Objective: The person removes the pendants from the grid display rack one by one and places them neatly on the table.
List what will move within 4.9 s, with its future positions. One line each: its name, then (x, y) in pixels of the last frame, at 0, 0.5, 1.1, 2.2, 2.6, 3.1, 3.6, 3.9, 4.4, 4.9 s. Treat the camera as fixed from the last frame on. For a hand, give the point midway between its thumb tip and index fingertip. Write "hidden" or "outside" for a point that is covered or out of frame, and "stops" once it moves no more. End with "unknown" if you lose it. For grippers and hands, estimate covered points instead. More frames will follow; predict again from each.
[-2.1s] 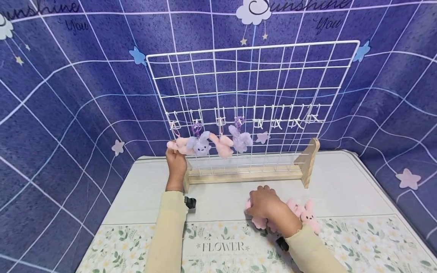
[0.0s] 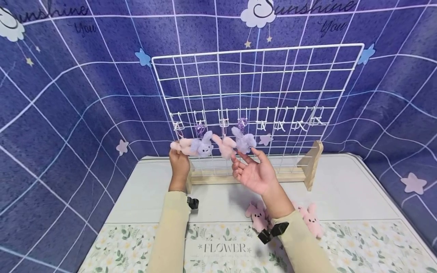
purple plush bunny pendant: (244, 141) (248, 142) (242, 151) (248, 152) (249, 153) (251, 153) (246, 158) (248, 163) (244, 170) (245, 169)
right hand: (240, 148) (243, 145) (240, 153) (243, 147) (244, 147) (245, 145) (240, 149) (240, 152) (234, 161) (236, 160)

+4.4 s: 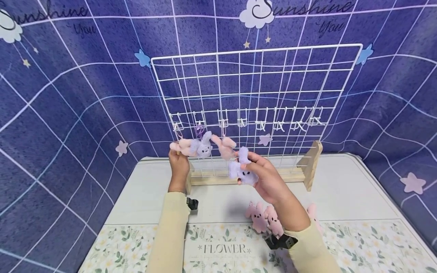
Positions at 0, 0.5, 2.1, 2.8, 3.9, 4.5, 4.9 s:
purple plush bunny pendant: (244, 170) (244, 170) (237, 197) (240, 212) (241, 219) stops
right hand: (234, 161) (235, 160) (229, 188) (234, 202) (233, 208) (235, 205) (235, 202)

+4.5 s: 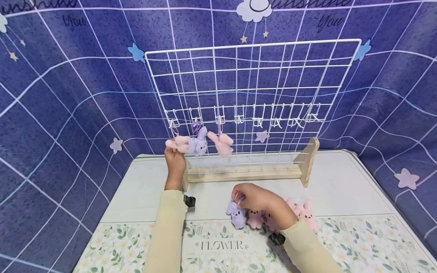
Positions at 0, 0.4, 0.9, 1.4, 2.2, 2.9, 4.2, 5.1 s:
pink plush bunny pendant: (222, 144) (222, 144) (222, 144) (222, 144) (222, 144) (224, 151) (225, 152) (229, 151)
right hand: (232, 203) (232, 200) (231, 193) (227, 178) (222, 154) (219, 148) (217, 143) (219, 142)

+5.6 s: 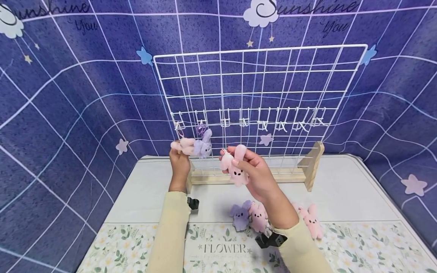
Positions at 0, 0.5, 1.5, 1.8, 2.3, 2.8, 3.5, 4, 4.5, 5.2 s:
pink plush bunny pendant: (236, 167) (237, 168) (227, 176) (226, 178) (224, 185) (220, 192) (222, 207) (225, 214) stops
right hand: (225, 156) (228, 154) (226, 166) (224, 168) (223, 176) (221, 183) (220, 197) (221, 202) (223, 202) (217, 176)

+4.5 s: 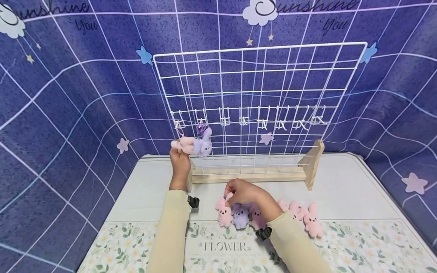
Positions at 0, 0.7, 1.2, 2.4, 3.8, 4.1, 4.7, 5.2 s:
purple plush bunny pendant: (203, 145) (203, 145) (203, 145) (209, 140) (210, 157) (207, 168) (206, 167) (207, 174)
right hand: (223, 200) (217, 175) (214, 155) (201, 135) (202, 145) (200, 155) (204, 155) (207, 164)

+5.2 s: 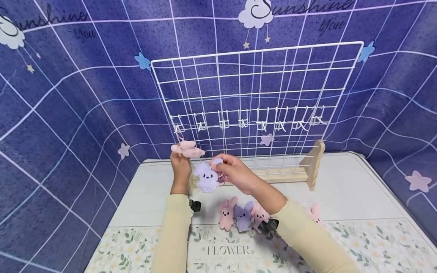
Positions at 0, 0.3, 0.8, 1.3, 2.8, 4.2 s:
purple plush bunny pendant: (208, 177) (208, 179) (210, 189) (212, 201) (213, 215) (214, 212)
right hand: (208, 167) (209, 171) (208, 184) (212, 196) (213, 208) (217, 212)

